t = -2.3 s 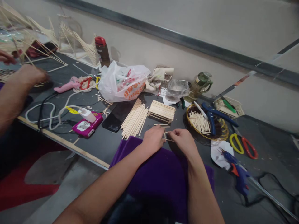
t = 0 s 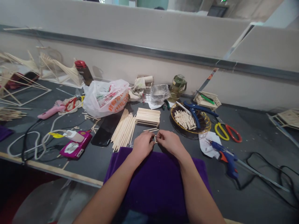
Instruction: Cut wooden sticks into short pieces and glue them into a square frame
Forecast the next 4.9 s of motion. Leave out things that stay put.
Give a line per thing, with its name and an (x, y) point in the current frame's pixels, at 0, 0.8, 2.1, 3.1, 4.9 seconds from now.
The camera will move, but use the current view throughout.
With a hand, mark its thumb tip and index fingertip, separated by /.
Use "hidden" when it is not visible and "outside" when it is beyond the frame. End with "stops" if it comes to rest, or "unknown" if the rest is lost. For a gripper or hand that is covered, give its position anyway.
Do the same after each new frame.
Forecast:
small rectangular wooden stick frame: (158, 139) (161, 139) (161, 138) (162, 138) (161, 133)
left hand: (154, 142)/(155, 138) (152, 142)/(155, 135) (153, 142)/(154, 136) (156, 141)/(156, 134) (144, 130)/(149, 144)
right hand: (159, 139)/(158, 140) (168, 132)/(167, 133) (177, 124)/(176, 126) (179, 123)/(177, 125) (171, 127)/(170, 127)

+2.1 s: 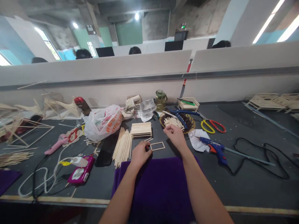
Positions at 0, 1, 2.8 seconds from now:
small rectangular wooden stick frame: (157, 146) (158, 146) (153, 140)
left hand: (150, 151)/(151, 146) (152, 150)/(151, 143) (138, 141)/(145, 152)
right hand: (165, 130)/(166, 132) (166, 129)/(166, 130) (160, 133)/(160, 134)

